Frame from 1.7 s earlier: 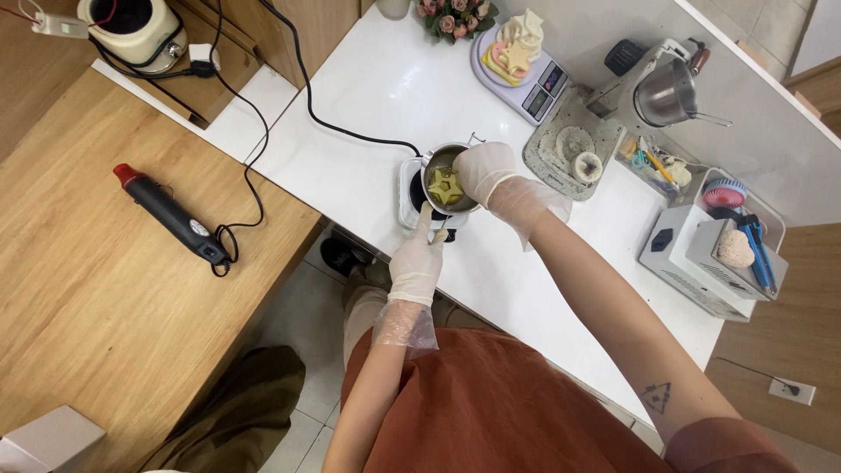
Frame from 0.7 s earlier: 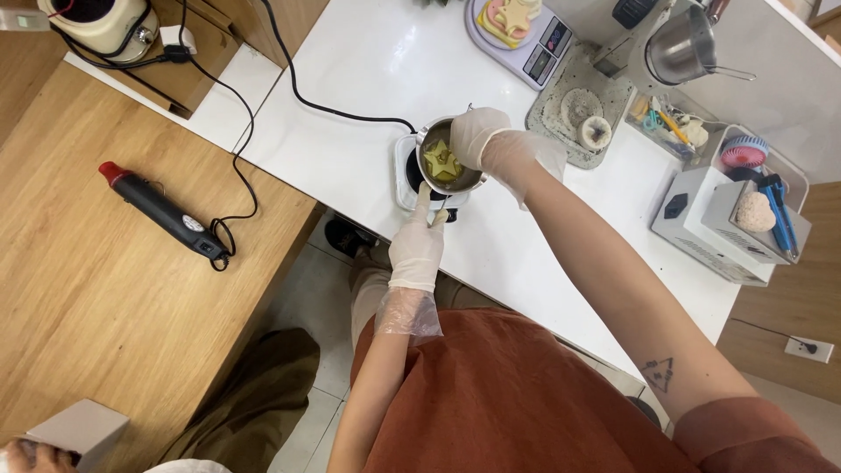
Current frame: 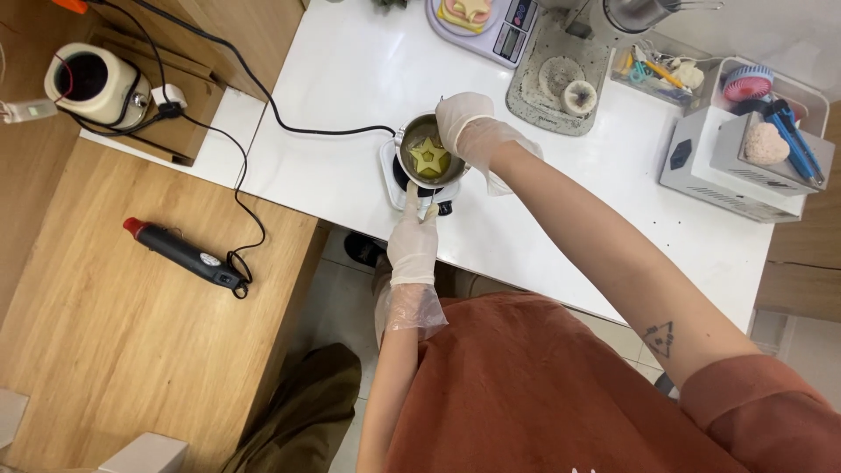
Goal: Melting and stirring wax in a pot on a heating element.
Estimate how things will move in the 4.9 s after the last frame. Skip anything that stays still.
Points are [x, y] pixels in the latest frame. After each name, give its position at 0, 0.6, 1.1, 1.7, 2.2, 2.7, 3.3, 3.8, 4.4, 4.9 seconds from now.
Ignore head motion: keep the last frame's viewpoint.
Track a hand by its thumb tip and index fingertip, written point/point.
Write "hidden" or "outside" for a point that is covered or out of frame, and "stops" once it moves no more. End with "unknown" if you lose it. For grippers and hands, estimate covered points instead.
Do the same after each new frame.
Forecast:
right hand: [453, 134]/[455, 132] [449, 134]/[456, 135] [450, 147]/[454, 144] [452, 155]/[454, 148] [446, 149]/[449, 143] [442, 147]/[444, 139] [464, 153]/[464, 147] stops

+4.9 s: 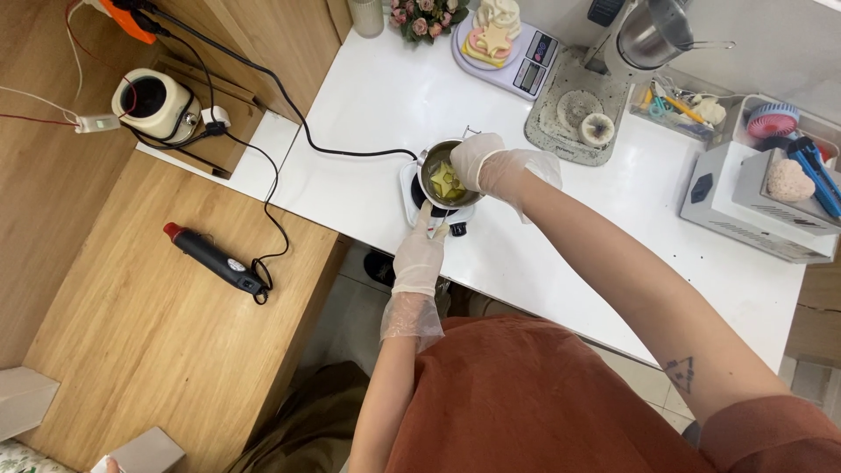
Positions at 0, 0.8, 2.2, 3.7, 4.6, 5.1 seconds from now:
right hand: [471, 179]/[475, 175] [459, 174]/[462, 166] [477, 187]/[486, 183] [478, 190]/[480, 188] [475, 194]/[471, 187] [483, 195]/[479, 188]

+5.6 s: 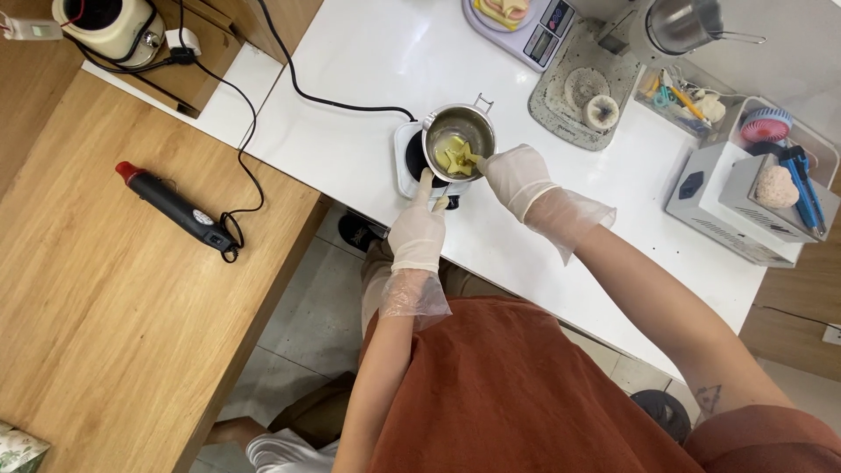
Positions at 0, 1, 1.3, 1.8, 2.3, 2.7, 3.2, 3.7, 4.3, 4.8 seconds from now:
thin brown stirring stick: [472, 158] [465, 145] [470, 148] [461, 128] [459, 133] [463, 144] [470, 151] [469, 157] [467, 145] [475, 157]
right hand: [496, 170]/[489, 162] [482, 156]/[475, 148] [487, 152]/[489, 153] [473, 144]/[477, 142] [488, 151]/[477, 137] [486, 155]/[483, 154] [494, 162]/[493, 165] [490, 156]/[488, 153] [479, 144]/[476, 134] [499, 146]/[495, 151]

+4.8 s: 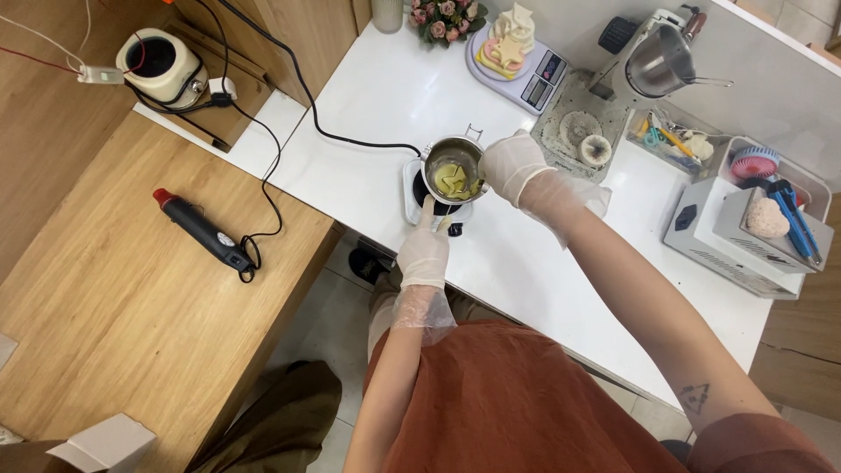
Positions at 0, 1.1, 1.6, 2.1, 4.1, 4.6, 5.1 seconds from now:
thin brown stirring stick: [476, 184] [467, 174] [501, 170] stops
black heat gun with red nozzle: [202, 231] [202, 231] [202, 231] [202, 231] hidden [405, 182] [442, 209]
left hand: [449, 220]/[431, 196] [449, 222]/[429, 198] [446, 228]/[426, 203] [427, 231]/[382, 210] unknown
right hand: [499, 176]/[496, 180] [484, 175]/[486, 167] [506, 239]/[507, 220] [485, 262]/[476, 256] unknown

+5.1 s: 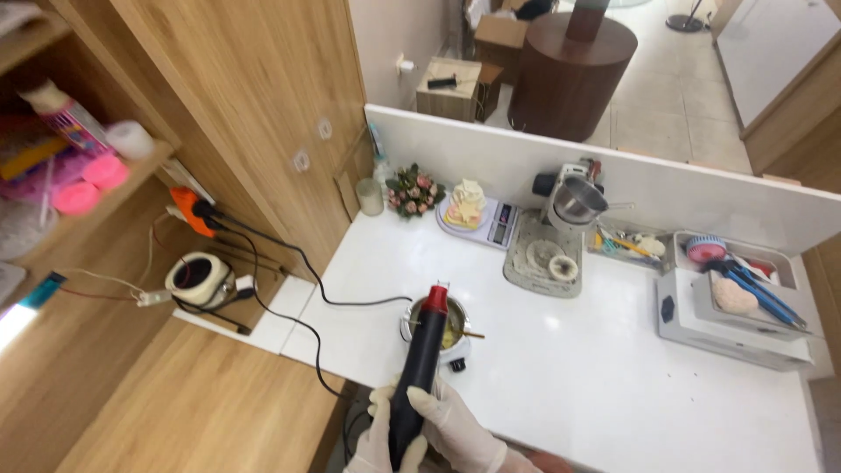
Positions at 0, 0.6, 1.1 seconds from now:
black heat gun with red nozzle: [419, 374] [446, 352] [465, 334]
right hand: [415, 384]/[398, 381] [456, 330]/[423, 351] [474, 318]/[436, 341]

